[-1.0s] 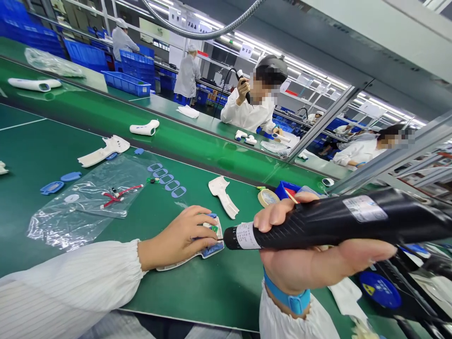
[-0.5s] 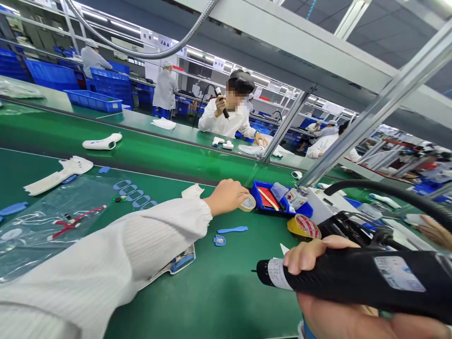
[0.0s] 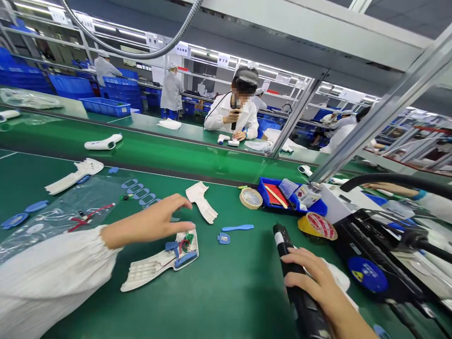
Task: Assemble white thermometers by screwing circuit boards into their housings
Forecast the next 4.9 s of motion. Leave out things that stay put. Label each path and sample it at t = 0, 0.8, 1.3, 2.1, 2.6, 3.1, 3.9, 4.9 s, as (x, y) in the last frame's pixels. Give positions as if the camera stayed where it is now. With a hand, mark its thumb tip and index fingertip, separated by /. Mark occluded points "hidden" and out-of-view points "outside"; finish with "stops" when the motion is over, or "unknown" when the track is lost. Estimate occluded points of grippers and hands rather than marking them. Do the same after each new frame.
black electric screwdriver: (297, 282) (269, 275) stops
white thermometer housing with blue trigger: (164, 261) (145, 265) (141, 265) (153, 270) (147, 269) (147, 249) (147, 262) (159, 255)
green circuit board with red wires: (186, 243) (186, 243) (180, 268) (197, 251) (205, 250) (187, 210) (166, 232) (168, 233)
empty white housing half: (76, 175) (76, 175) (76, 175) (76, 175) (76, 175) (76, 175) (76, 175) (89, 168)
left hand: (194, 225)/(194, 213) (151, 284)/(169, 244) (150, 286)/(168, 243) (157, 293)/(172, 247) (151, 288)/(174, 253) (175, 287)/(168, 241) (158, 276)/(168, 263) (98, 161)/(91, 153)
right hand: (296, 286)/(286, 279) (154, 287)/(159, 277) (174, 279)/(187, 288) (190, 260)/(191, 245) (206, 250)/(195, 246) (159, 252)/(172, 232) (180, 267)/(171, 260) (192, 250)/(191, 238)

